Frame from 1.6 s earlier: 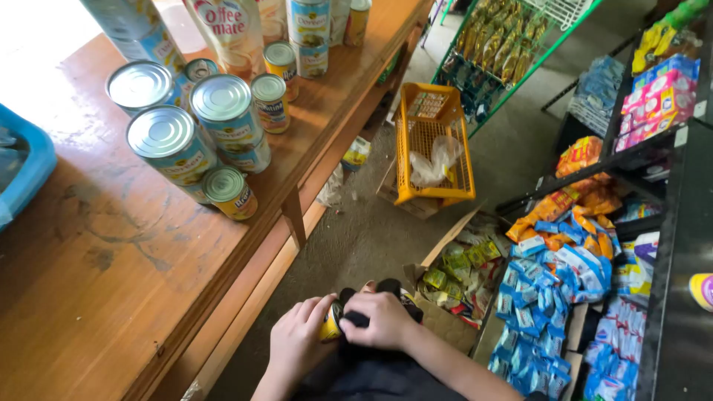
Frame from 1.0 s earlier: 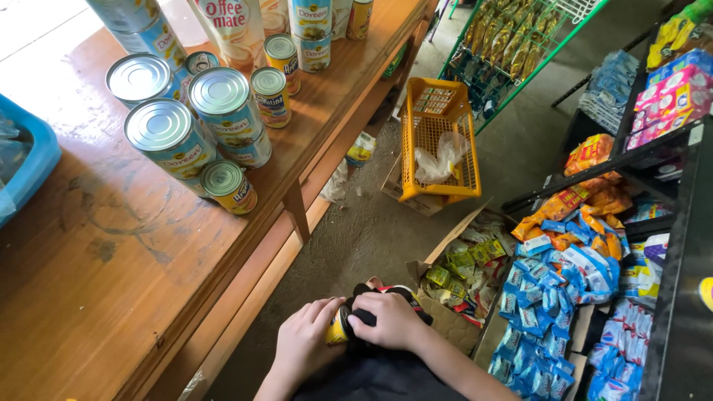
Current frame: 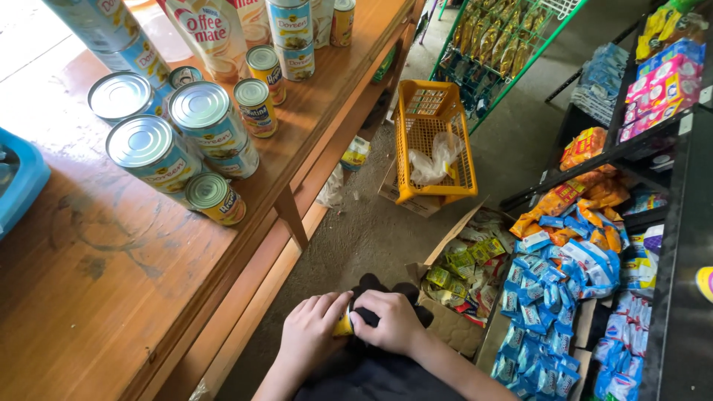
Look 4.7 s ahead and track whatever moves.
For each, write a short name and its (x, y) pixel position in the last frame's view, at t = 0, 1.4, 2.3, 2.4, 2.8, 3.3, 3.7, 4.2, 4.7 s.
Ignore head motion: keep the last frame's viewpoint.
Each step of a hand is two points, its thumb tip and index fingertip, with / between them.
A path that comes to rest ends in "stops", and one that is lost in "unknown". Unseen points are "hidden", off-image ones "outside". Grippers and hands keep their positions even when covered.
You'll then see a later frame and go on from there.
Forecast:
small yellow-orange can: (341, 323) (322, 328) (324, 328) (329, 331) (331, 333) (323, 336) (309, 343) (311, 324) (308, 330)
black cloth: (367, 317) (346, 314) (346, 325) (348, 321) (351, 323) (345, 316) (328, 315) (336, 309) (328, 315)
left hand: (344, 332)/(349, 292) (328, 334)/(326, 296) (330, 332)/(328, 295) (336, 340)/(333, 299) (336, 342)/(336, 301) (327, 339)/(325, 306) (314, 352)/(305, 314) (316, 332)/(310, 292) (311, 338)/(308, 298)
right hand: (356, 318)/(355, 310) (335, 313)/(338, 305) (333, 320)/(335, 317) (334, 314)/(333, 310) (336, 318)/(337, 312) (335, 309)/(336, 303) (318, 313)/(318, 306) (329, 304)/(329, 299) (317, 313)/(315, 307)

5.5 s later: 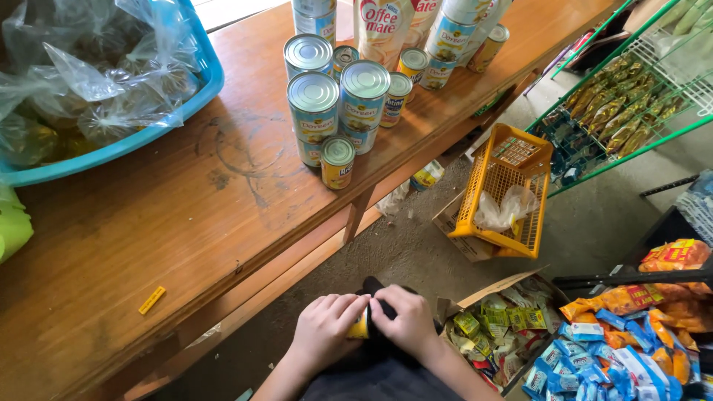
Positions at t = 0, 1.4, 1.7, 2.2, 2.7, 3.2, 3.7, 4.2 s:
small yellow-orange can: (356, 324) (370, 322) (366, 320) (366, 318) (372, 320) (370, 313) (365, 310) (374, 312)
black cloth: (382, 311) (396, 308) (393, 326) (391, 304) (397, 307) (395, 308) (394, 309) (400, 316)
left hand: (359, 333)/(366, 296) (373, 332)/(381, 292) (367, 330)/(381, 293) (372, 323)/(374, 287) (375, 323)/(382, 290) (374, 317)/(380, 282) (368, 316)/(375, 279) (376, 319)/(386, 284)
right hand: (374, 305)/(375, 300) (391, 300)/(392, 293) (382, 324)/(385, 318) (385, 297)/(385, 292) (391, 296)/(391, 292) (391, 299)/(390, 292) (388, 304)/(388, 298) (391, 313)/(391, 308)

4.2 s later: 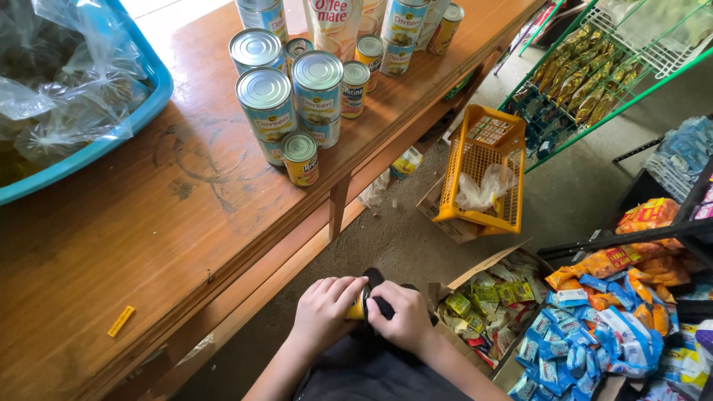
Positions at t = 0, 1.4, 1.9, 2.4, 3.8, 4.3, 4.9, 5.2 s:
small yellow-orange can: (354, 306) (364, 308) (358, 302) (354, 304) (337, 292) (358, 295) (350, 292) (349, 292)
black cloth: (381, 306) (389, 300) (383, 290) (378, 302) (356, 313) (380, 301) (373, 290) (377, 295)
left hand: (358, 312)/(364, 277) (360, 321)/(376, 280) (357, 312)/(369, 273) (352, 313)/(365, 275) (330, 278)/(345, 274) (351, 268)/(361, 279) (339, 268)/(354, 263) (335, 267)/(354, 262)
right hand: (372, 305)/(371, 300) (377, 294)/(380, 289) (377, 284)/(378, 279) (369, 300)/(370, 294) (345, 311)/(350, 295) (364, 284)/(367, 280) (354, 272)/(360, 267) (364, 266)/(371, 261)

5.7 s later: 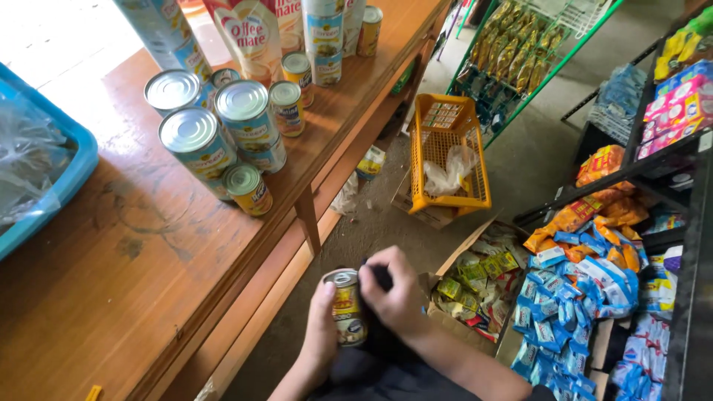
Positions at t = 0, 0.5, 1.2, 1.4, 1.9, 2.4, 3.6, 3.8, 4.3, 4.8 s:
small yellow-orange can: (345, 306) (325, 307) (338, 321) (322, 297) (324, 300) (324, 323) (299, 338) (301, 334) (335, 320) (332, 305)
black cloth: (375, 301) (355, 305) (362, 294) (348, 327) (349, 323) (348, 306) (325, 344) (327, 350) (363, 311) (357, 327)
left hand: (330, 288)/(348, 274) (311, 288)/(332, 273) (336, 307)/(344, 289) (318, 291)/(316, 272) (330, 297)/(323, 274) (314, 307)/(319, 278) (282, 326)/(291, 303) (280, 320)/(294, 291) (328, 315)/(322, 275) (333, 298)/(330, 279)
right hand: (363, 273)/(370, 265) (343, 285)/(348, 276) (354, 264)/(356, 256) (339, 315)/(344, 298) (342, 304)/(344, 294) (343, 272)/(342, 266) (313, 314)/(313, 308) (315, 320)/(316, 316) (361, 278)/(360, 270) (361, 295)/(359, 287)

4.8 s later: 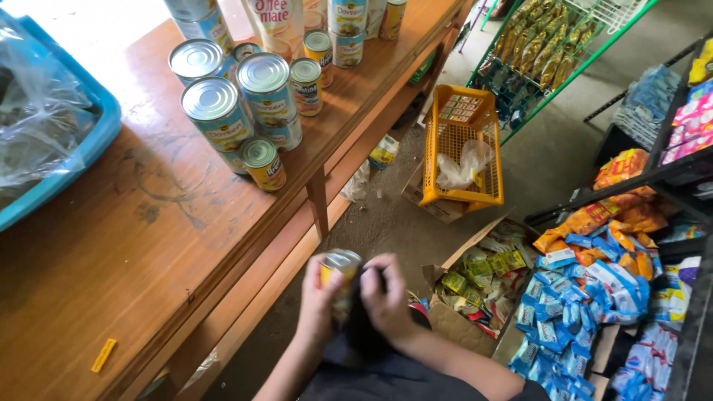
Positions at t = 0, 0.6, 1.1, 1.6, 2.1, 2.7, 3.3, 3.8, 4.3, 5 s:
small yellow-orange can: (340, 284) (342, 289) (362, 287) (341, 274) (340, 281) (359, 279) (357, 277) (377, 281) (362, 272) (364, 278)
black cloth: (363, 306) (371, 296) (389, 288) (363, 306) (365, 298) (384, 287) (379, 303) (405, 278) (388, 283) (391, 280)
left hand: (341, 277)/(339, 259) (344, 281)/(341, 260) (376, 289)/(363, 259) (332, 265)/(336, 252) (333, 272)/(331, 241) (347, 263)/(359, 247) (351, 263)/(351, 239) (379, 281)/(377, 249) (367, 264)/(371, 243) (371, 277)/(368, 246)
right hand: (369, 276)/(367, 268) (374, 261)/(371, 258) (396, 256)/(393, 250) (364, 278)/(365, 269) (368, 264)/(367, 258) (392, 255)/(389, 251) (386, 271)/(385, 263) (410, 248)/(407, 244) (397, 251)/(395, 247) (399, 244)/(395, 241)

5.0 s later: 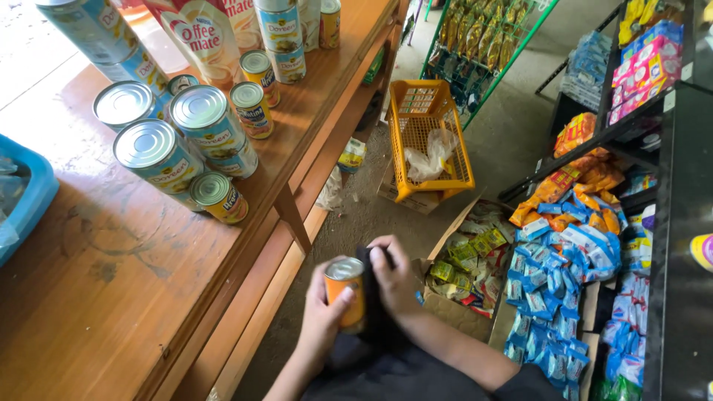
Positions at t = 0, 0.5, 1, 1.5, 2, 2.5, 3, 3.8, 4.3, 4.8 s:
small yellow-orange can: (346, 295) (346, 286) (328, 282) (339, 285) (375, 294) (359, 288) (356, 270) (353, 293) (347, 286) (339, 294)
black cloth: (373, 292) (374, 291) (355, 311) (364, 308) (396, 288) (385, 295) (378, 313) (400, 285) (395, 286) (388, 295)
left hand: (352, 293)/(345, 261) (340, 283)/(342, 251) (336, 286)/(325, 253) (351, 293)/(333, 255) (371, 289)/(360, 247) (371, 292)/(352, 244) (350, 277)/(337, 230) (331, 280)/(344, 277) (328, 279)/(335, 269) (322, 291)/(328, 278)
right hand: (376, 254)/(371, 251) (378, 258)/(373, 255) (358, 286)/(358, 275) (362, 282)/(366, 272) (406, 255)/(399, 254) (391, 261)/(385, 260) (389, 267)/(383, 271) (390, 275)/(394, 269) (392, 278)/(394, 275) (382, 284)/(384, 284)

